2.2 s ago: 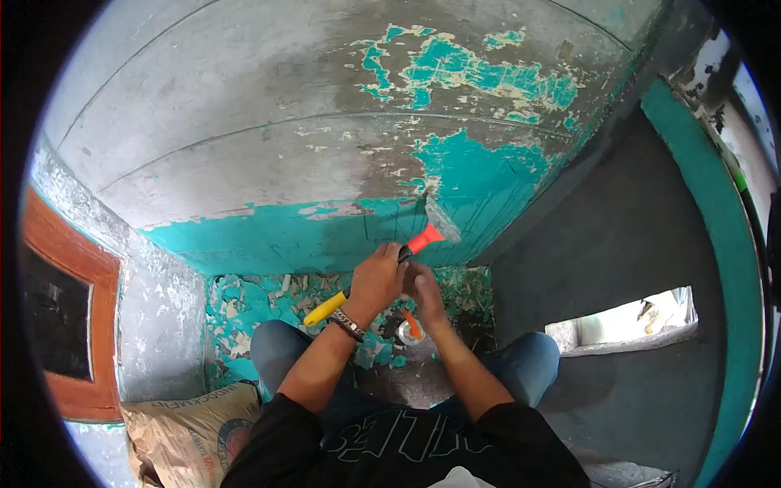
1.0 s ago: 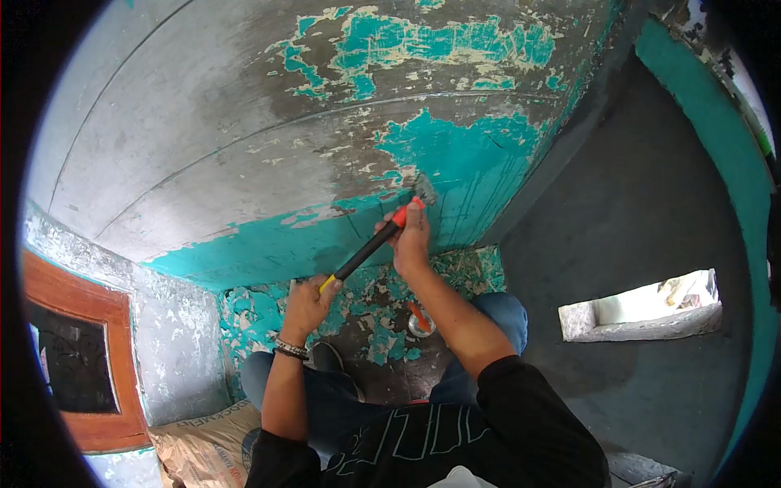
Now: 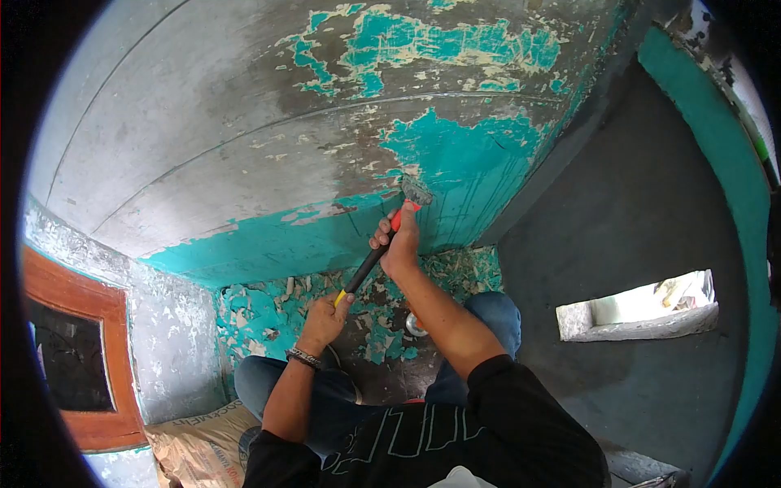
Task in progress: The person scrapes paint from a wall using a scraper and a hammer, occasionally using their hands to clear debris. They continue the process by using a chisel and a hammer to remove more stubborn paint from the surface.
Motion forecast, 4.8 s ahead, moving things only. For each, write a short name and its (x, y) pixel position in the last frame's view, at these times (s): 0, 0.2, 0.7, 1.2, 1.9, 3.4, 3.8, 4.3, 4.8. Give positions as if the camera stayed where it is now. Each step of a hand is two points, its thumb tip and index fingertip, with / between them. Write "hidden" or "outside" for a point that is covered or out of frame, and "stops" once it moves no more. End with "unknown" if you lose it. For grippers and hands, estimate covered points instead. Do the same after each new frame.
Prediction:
long-handled paint scraper with red neck and yellow grip: (375, 255) (375, 256) (376, 257) (384, 255) (394, 253) (427, 247) (452, 213) (421, 250) (400, 254)
left hand: (350, 294)/(341, 304) (352, 293)/(342, 309) (353, 294)/(345, 307) (363, 292)/(356, 306) (373, 289)/(367, 301) (415, 282)/(414, 298) (426, 253)/(422, 262) (408, 302)/(395, 298) (392, 290)/(382, 294)
right hand: (412, 202)/(393, 216) (412, 200)/(393, 215) (416, 200)/(396, 214) (422, 194)/(402, 211) (430, 192)/(411, 208) (438, 188)/(431, 208) (494, 147)/(474, 163) (434, 210)/(428, 218) (414, 211)/(406, 224)

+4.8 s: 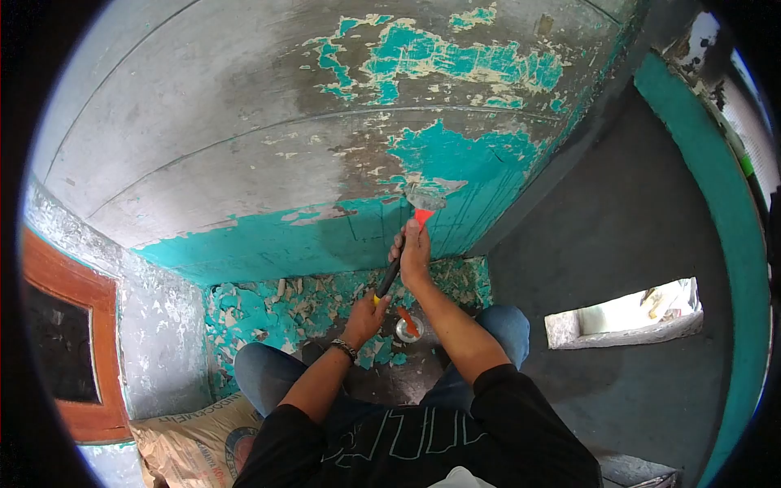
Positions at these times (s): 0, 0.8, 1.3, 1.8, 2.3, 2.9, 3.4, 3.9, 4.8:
long-handled paint scraper with red neck and yellow grip: (397, 259) (453, 227) (499, 217) (497, 214) (425, 223) (351, 242) (330, 231) (412, 228) (306, 245)
left hand: (386, 294)/(376, 298) (434, 276)/(419, 270) (405, 258)/(389, 222) (407, 207)/(399, 156) (393, 298)/(384, 280) (318, 302)/(308, 307) (290, 280)/(275, 282) (379, 294)/(364, 288) (267, 297)/(258, 296)
right hand: (414, 217)/(404, 230) (484, 185)/(463, 187) (481, 232)/(480, 238) (488, 222)/(478, 218) (406, 234)/(405, 229) (380, 202)/(365, 208) (376, 184)/(358, 195) (449, 188)/(435, 213) (304, 217)/(324, 218)

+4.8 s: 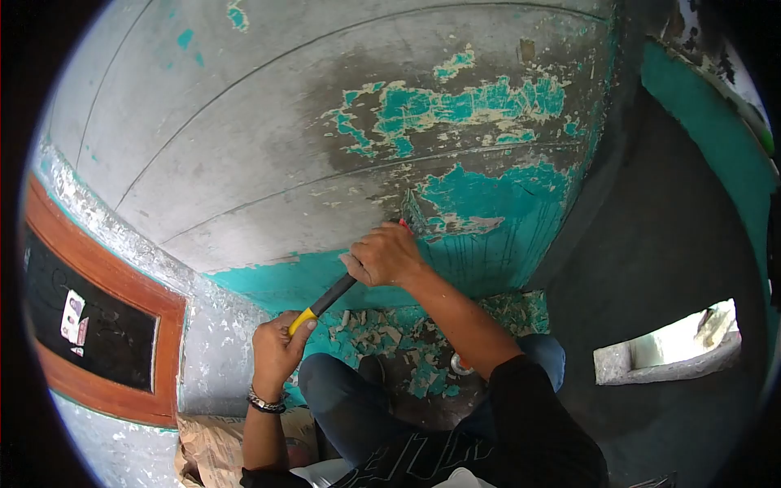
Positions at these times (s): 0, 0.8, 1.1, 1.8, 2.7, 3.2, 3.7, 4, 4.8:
long-handled paint scraper with red neck and yellow grip: (348, 279) (428, 283) (344, 281) (489, 241) (470, 308) (488, 339) (448, 346) (463, 314) (476, 297)
left hand: (312, 320)/(305, 320) (387, 307)/(369, 299) (295, 329)/(287, 319) (447, 269)/(433, 253) (438, 359)/(432, 344) (463, 370)/(457, 355) (448, 323)/(453, 327) (464, 296)/(465, 296) (479, 278)/(478, 283)
right hand: (346, 257)/(365, 258) (443, 257)/(446, 257) (351, 248)/(368, 251) (509, 215)/(512, 224) (468, 307)/(465, 298) (488, 325)/(481, 323) (448, 360)/(441, 361) (460, 354)/(452, 363) (478, 331)/(475, 346)

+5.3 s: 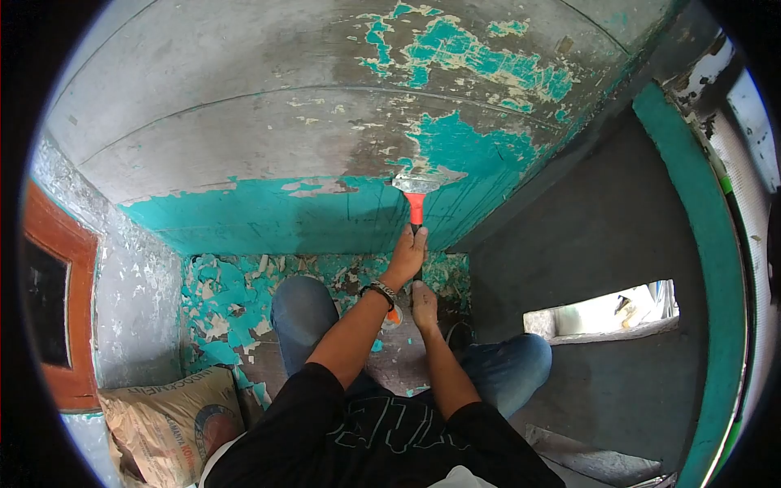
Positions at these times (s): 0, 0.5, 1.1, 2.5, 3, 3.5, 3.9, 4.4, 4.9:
long-handled paint scraper with red neck and yellow grip: (416, 245) (421, 246) (421, 246) (422, 237) (417, 207) (392, 237) (392, 236) (393, 234) (403, 229)
left hand: (425, 226)/(421, 235) (429, 225)/(425, 235) (429, 227)/(427, 235) (431, 216)/(428, 225) (421, 180)/(421, 195) (395, 214)/(395, 228) (396, 218)/(396, 223) (398, 213)/(398, 225) (404, 207)/(408, 217)
right hand: (417, 279)/(410, 295) (423, 280)/(421, 297) (420, 279)/(418, 292) (423, 274)/(416, 288) (423, 248)/(425, 261) (396, 275)/(395, 290) (395, 274)/(389, 290) (393, 271)/(390, 289) (404, 271)/(400, 274)

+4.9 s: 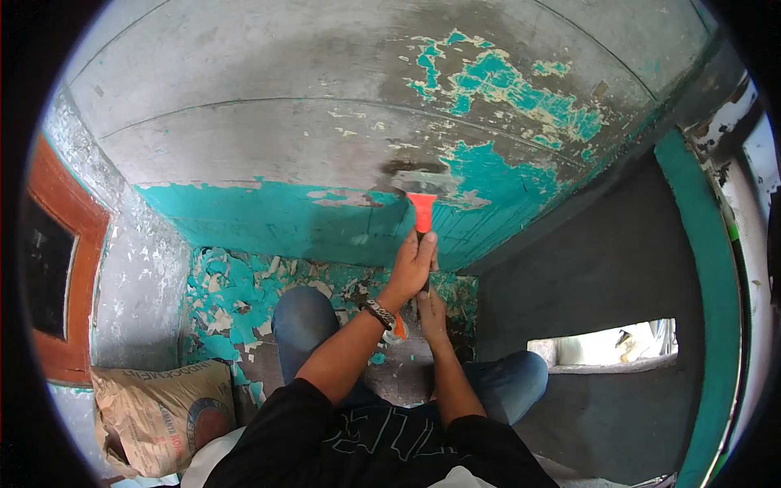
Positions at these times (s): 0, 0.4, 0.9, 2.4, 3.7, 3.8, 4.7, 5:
long-handled paint scraper with red neck and yellow grip: (423, 249) (444, 270) (438, 261) (479, 225) (445, 235) (448, 215) (434, 259) (442, 252)
left hand: (430, 229)/(431, 239) (460, 256)/(454, 258) (452, 249)/(442, 245) (494, 222)/(489, 211) (458, 215)/(448, 219) (463, 199)/(453, 203) (443, 260)/(428, 248) (455, 251)/(438, 238)
right hand: (419, 290)/(414, 292) (429, 308)/(418, 309) (419, 297)/(409, 296) (458, 268)/(441, 270) (437, 274)/(431, 283) (441, 263)/(437, 273) (425, 289)/(416, 295) (428, 279)/(414, 289)

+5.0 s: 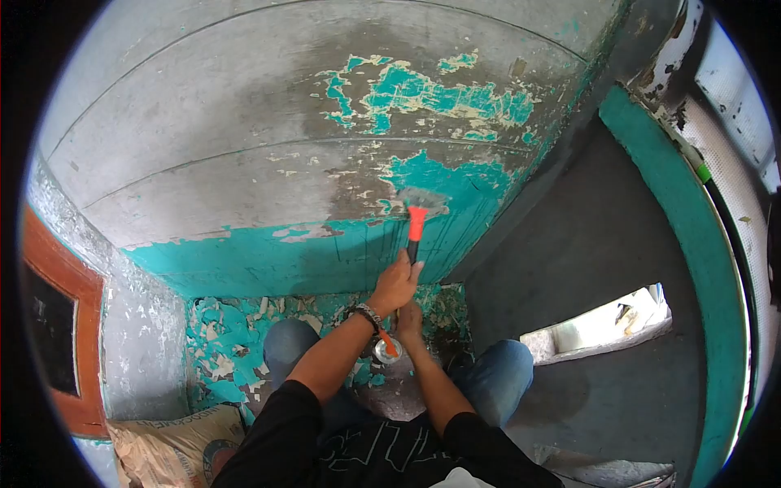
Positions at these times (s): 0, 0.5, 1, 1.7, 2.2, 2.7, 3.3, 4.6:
long-handled paint scraper with red neck and yellow grip: (410, 266) (411, 265) (377, 269) (371, 253) (439, 257) (376, 265) (430, 260) (364, 284)
left hand: (420, 263)/(403, 253) (423, 267)/(411, 266) (384, 278)/(376, 259) (346, 304)/(338, 291) (416, 293)/(408, 283) (350, 299)/(344, 296) (408, 290)/(399, 277) (330, 315)/(317, 298)
right hand: (402, 294)/(391, 306) (394, 304)/(390, 304) (386, 261)/(378, 251) (372, 239)/(380, 237) (438, 242)/(446, 241) (375, 264)/(381, 260) (425, 254)/(430, 253) (370, 289)/(375, 279)

